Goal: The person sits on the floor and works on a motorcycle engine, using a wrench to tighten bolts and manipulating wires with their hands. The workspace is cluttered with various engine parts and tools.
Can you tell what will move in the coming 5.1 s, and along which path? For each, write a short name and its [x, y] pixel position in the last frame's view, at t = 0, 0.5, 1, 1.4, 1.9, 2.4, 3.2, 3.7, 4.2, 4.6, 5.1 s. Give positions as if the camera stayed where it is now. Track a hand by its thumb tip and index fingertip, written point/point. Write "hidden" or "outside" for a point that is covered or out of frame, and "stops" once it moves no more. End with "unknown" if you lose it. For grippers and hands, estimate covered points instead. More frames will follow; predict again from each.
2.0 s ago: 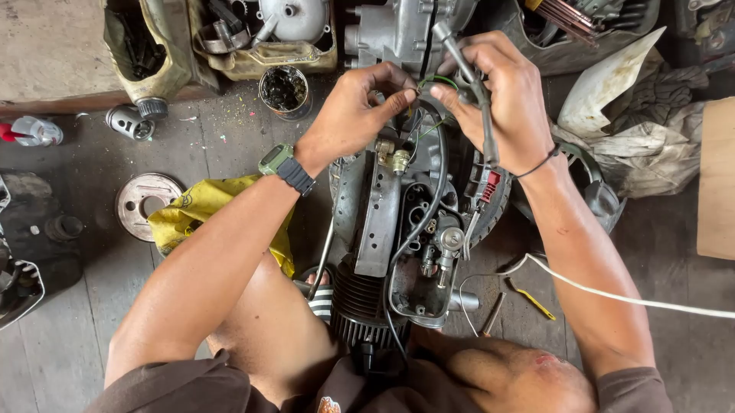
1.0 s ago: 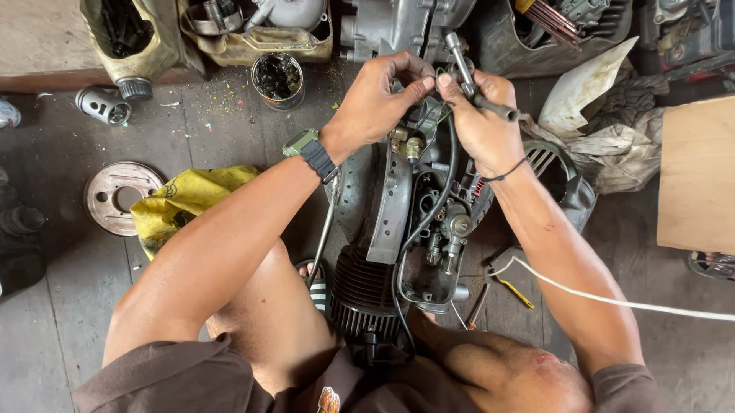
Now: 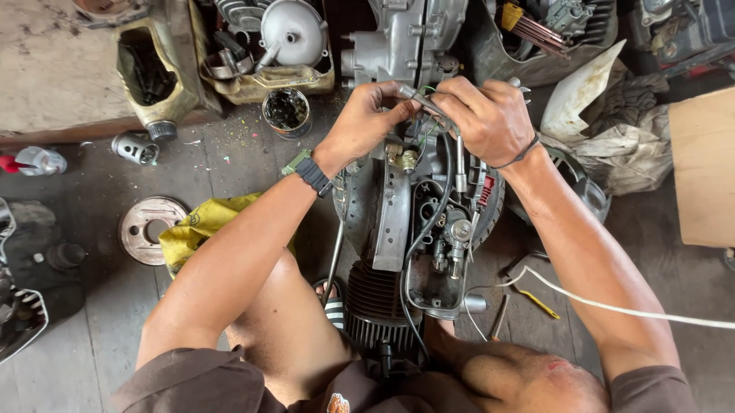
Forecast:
Y-shaped socket wrench: [450, 122] [462, 105] [449, 118] [460, 105] [461, 101] [465, 98] [458, 107] [457, 108] [455, 105] [453, 99] [442, 96]
left hand: [416, 109]/[420, 109] [418, 109]/[422, 101] [417, 106]/[418, 101] [420, 103]/[423, 97] [424, 112]/[426, 93] [418, 114]/[413, 111] [413, 108]/[411, 107] [414, 111]/[412, 107] [416, 112]/[407, 110] [416, 116]/[409, 108] [408, 116]/[415, 109]
right hand: [442, 96]/[441, 94] [433, 113]/[442, 130] [435, 110]/[442, 102] [432, 107]/[434, 115] [431, 106]/[437, 108] [436, 101]/[435, 107] [424, 117]/[438, 106] [431, 111]/[436, 112] [422, 109]/[430, 112] [428, 109]/[433, 109] [424, 105]/[434, 99]

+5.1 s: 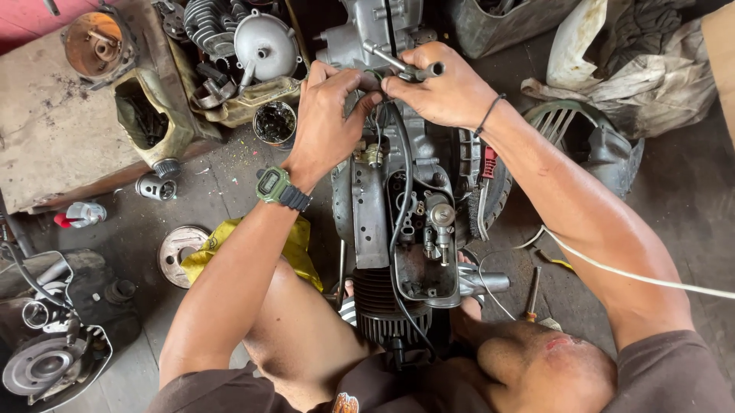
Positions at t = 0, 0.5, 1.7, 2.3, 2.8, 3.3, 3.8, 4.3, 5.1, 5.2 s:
Y-shaped socket wrench: [409, 71] [413, 71] [409, 71] [419, 69] [416, 81] [432, 67] [448, 55] [453, 64] [524, 147] [530, 151]
thin green and black engine wires: [380, 80] [382, 81] [375, 77] [376, 82] [378, 85] [374, 85] [373, 68] [364, 84] [366, 107] [366, 105]
left hand: [373, 100]/[378, 92] [375, 104]/[382, 96] [374, 97]/[372, 91] [373, 99]/[369, 91] [376, 99]/[370, 95] [374, 102]/[377, 92] [374, 94]/[372, 90] [362, 86]/[360, 87] [370, 131]/[374, 122] [369, 128]/[371, 123]
right hand: [390, 86]/[403, 75] [391, 82]/[390, 96] [381, 80]/[386, 81] [385, 78]/[388, 74] [387, 96]/[395, 95] [397, 73]/[397, 78] [412, 58]/[411, 65] [411, 71]/[414, 78] [498, 144]/[502, 143] [507, 145]/[512, 148]

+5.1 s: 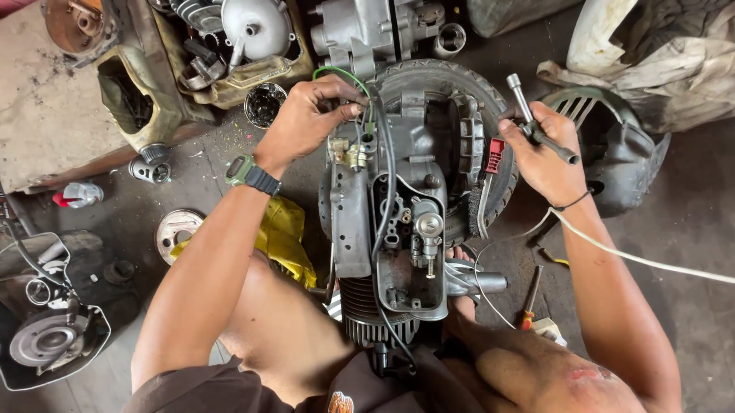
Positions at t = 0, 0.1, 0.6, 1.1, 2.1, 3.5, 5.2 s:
Y-shaped socket wrench: [534, 131] [545, 134] [562, 147] [561, 166] [505, 195] [508, 243] [508, 243]
thin green and black engine wires: [358, 87] [358, 85] [355, 89] [352, 91] [337, 105] [304, 90] [343, 104]
left hand: [362, 113]/[367, 104] [361, 111]/[364, 104] [355, 111]/[354, 102] [354, 113]/[358, 105] [326, 111]/[325, 97] [319, 105]/[320, 97] [318, 107]/[302, 80]
right hand: [503, 128]/[507, 127] [513, 129]/[518, 132] [535, 144]/[536, 146] [544, 167]/[548, 167] [501, 200]/[511, 182] [328, 112]/[311, 85] unknown

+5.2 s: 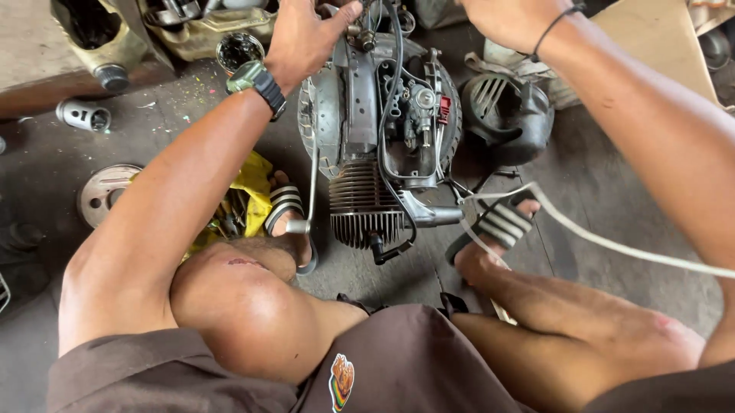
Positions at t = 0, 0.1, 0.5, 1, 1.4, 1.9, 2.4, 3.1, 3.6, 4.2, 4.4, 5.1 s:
thin green and black engine wires: [373, 11] [365, 7] outside outside outside outside outside outside outside outside outside outside
left hand: [355, 7]/outside [353, 9]/[348, 1] [364, 10]/[357, 10] [352, 26]/[347, 25] [335, 18]/[328, 17] outside outside outside outside outside outside outside

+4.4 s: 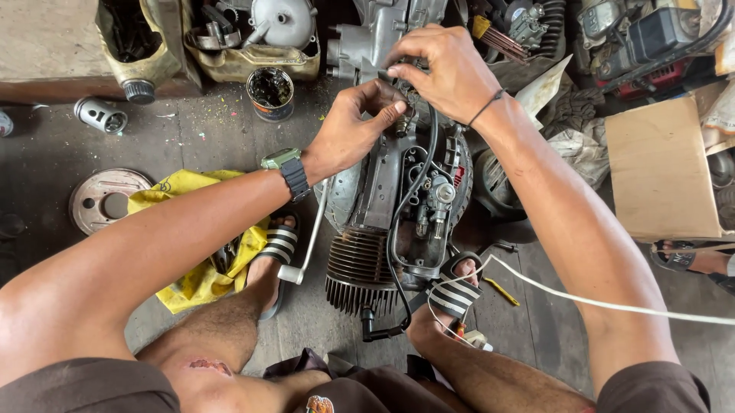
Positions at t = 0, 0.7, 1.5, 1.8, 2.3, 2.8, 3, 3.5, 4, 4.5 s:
thin green and black engine wires: [393, 76] [417, 86] [415, 89] [415, 88] [417, 88] [418, 86] [417, 87] [419, 87] [421, 97] [422, 101]
left hand: [401, 111]/[402, 108] [410, 110]/[408, 109] [410, 111]/[412, 105] [408, 112]/[408, 92] [413, 113]/[409, 98] [410, 112]/[406, 95] [412, 115]/[408, 97] [413, 111]/[408, 86] [409, 108]/[422, 78] [410, 109]/[417, 95]
right hand: [390, 74]/[395, 65] [426, 95]/[425, 89] [429, 100]/[420, 94] [428, 104]/[420, 100] [435, 105]/[424, 94] [430, 109]/[422, 94] [428, 113]/[423, 100] [428, 115]/[424, 104] [429, 115]/[425, 105] [431, 118]/[429, 98]

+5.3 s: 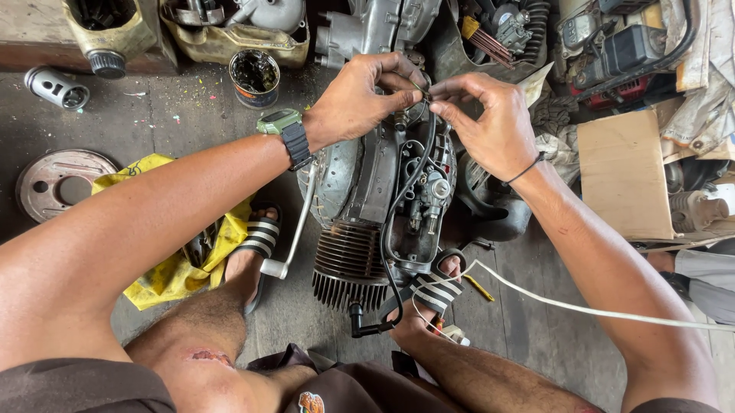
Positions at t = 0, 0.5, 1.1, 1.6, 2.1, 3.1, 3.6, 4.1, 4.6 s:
thin green and black engine wires: [426, 93] [425, 96] [429, 100] [430, 99] [430, 105] [433, 108] [433, 109] [431, 116] [431, 108]
left hand: [414, 101]/[419, 87] [423, 114]/[424, 96] [420, 113]/[427, 104] [418, 105]/[426, 102] [419, 102]/[424, 104] [424, 113]/[426, 117] stops
right hand: [432, 111]/[435, 94] [434, 109]/[437, 97] [436, 115]/[442, 100] [438, 114]/[444, 102] [438, 114]/[444, 107] [437, 118]/[444, 108] [437, 117]/[451, 107] [437, 124]/[443, 116] [433, 119]/[446, 106]

